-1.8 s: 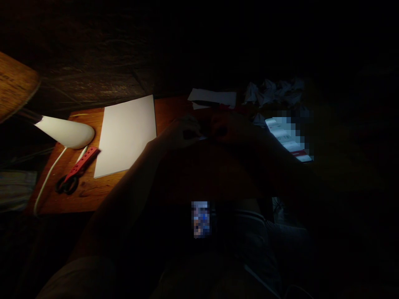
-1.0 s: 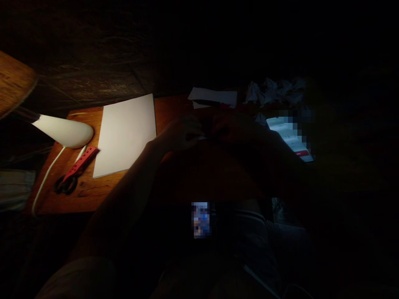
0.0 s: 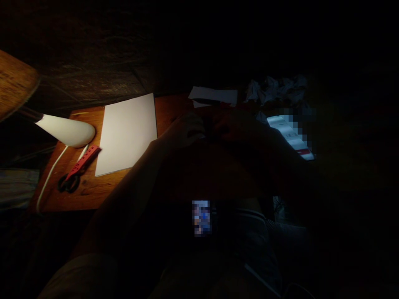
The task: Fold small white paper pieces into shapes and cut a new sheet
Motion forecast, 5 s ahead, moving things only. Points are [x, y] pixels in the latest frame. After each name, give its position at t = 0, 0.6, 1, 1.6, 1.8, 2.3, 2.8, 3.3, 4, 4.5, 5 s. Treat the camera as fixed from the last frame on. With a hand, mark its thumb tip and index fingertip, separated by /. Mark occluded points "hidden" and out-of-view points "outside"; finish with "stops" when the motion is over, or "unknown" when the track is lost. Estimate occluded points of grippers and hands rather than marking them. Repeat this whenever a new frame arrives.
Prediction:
small folded white paper piece: [203, 135] [203, 135] [204, 135] [205, 135] [205, 135] hidden hidden hidden hidden [206, 130] [204, 125]
left hand: [202, 135]/[205, 136] [201, 138]/[206, 135] [198, 139]/[206, 135] [198, 138]/[209, 136] [198, 138]/[209, 136] [199, 138]/[209, 138] [199, 139]/[211, 139] [199, 139]/[210, 141] [208, 136]/[208, 141] [207, 133]/[208, 127] [204, 127]/[205, 120]
right hand: [219, 135]/[208, 138] [217, 135]/[210, 138] [217, 135]/[209, 137] [217, 135]/[212, 137] [216, 135]/[212, 137] [216, 135]/[213, 136] [216, 135]/[214, 135] [218, 134]/[215, 136] [214, 133]/[213, 128] [211, 133]/[211, 125] [209, 129]/[206, 122]

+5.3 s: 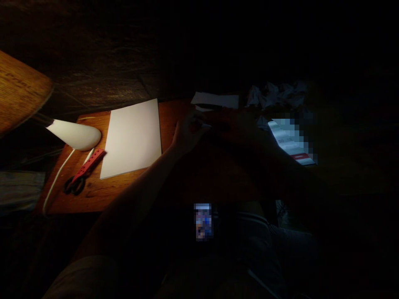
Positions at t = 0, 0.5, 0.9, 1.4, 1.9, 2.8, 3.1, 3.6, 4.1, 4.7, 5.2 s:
small folded white paper piece: [204, 125] [206, 125] [205, 128] [203, 126] [207, 119] [210, 123] [209, 123] [207, 115] [203, 130] [208, 128] [203, 125]
left hand: [208, 128]/[204, 120] [209, 126]/[204, 120] [209, 122]/[200, 128] [205, 119]/[200, 124] [205, 117]/[201, 123] [211, 126]/[207, 131] [210, 123]/[205, 128] [205, 116]/[196, 126] [209, 123]/[201, 128] [210, 128]/[204, 129] [202, 116]/[195, 123]
right hand: [211, 130]/[205, 120] [208, 129]/[206, 125] [205, 126]/[212, 131] [204, 127]/[212, 129] [209, 117]/[213, 121] [208, 119]/[212, 124] [209, 114]/[214, 120] [209, 114]/[215, 120] [204, 127]/[211, 130] [204, 128]/[211, 130] [207, 120]/[212, 125]

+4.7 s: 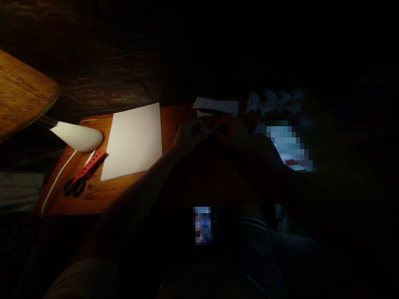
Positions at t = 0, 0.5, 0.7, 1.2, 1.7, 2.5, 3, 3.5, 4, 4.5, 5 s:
small folded white paper piece: [209, 132] [204, 129] [205, 130] [205, 126] [208, 131] [211, 122] [210, 126] [208, 124] [210, 127] stops
left hand: [211, 132]/[205, 133] [203, 120]/[196, 127] [203, 121]/[196, 126] [203, 119]/[198, 124] [210, 135]/[202, 136] [206, 121]/[201, 128] [206, 120]/[202, 124] [203, 117]/[199, 126] [206, 130]/[203, 126] [202, 126]/[202, 127] [210, 127]/[201, 133]
right hand: [205, 133]/[211, 134] [208, 125]/[213, 129] [208, 127]/[213, 130] [209, 121]/[216, 127] [205, 129]/[210, 132] [210, 124]/[214, 126] [206, 126]/[206, 124] [209, 132]/[208, 120] [210, 123]/[214, 125] [212, 115]/[212, 123] [206, 127]/[211, 124]

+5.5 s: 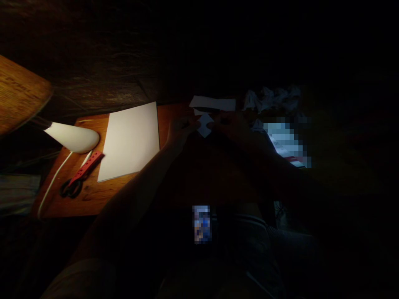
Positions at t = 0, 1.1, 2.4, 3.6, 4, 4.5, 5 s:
small folded white paper piece: [204, 125] [207, 140] [208, 135] [207, 138] hidden hidden hidden
left hand: [201, 121]/[192, 130] [205, 139]/[208, 139] stops

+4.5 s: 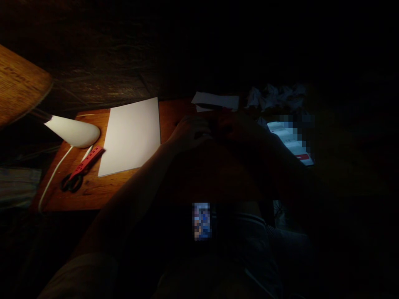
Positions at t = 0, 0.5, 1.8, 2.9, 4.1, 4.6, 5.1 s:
right hand: [220, 135]/[215, 137] [222, 135]/[216, 139] [216, 129]/[214, 128] [220, 133]/[215, 131] [220, 134]/[215, 134] [222, 136]/[216, 136] [222, 136]/[217, 136]

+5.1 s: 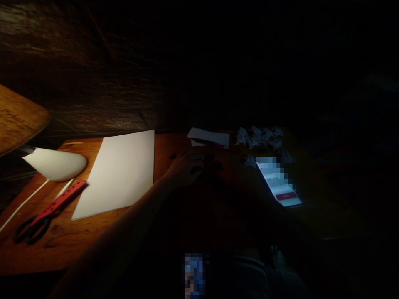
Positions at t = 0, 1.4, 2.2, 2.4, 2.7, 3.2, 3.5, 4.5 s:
small folded white paper piece: hidden hidden [199, 159] [196, 161] [194, 162] [195, 162] [193, 161] [195, 173]
left hand: [198, 170]/[202, 171] [200, 170]/[204, 170] [194, 167]/[199, 162] [192, 178]/[197, 164] [192, 182]/[197, 165] [195, 184]/[198, 165] [193, 173]/[195, 167] [188, 179]/[203, 171]
right hand: [215, 170]/[210, 170] [214, 170]/[210, 168] [207, 180]/[202, 170] [206, 183]/[198, 169] [204, 183]/[199, 174] [202, 182]/[198, 172] [199, 174]/[196, 165] [202, 172]/[195, 164]

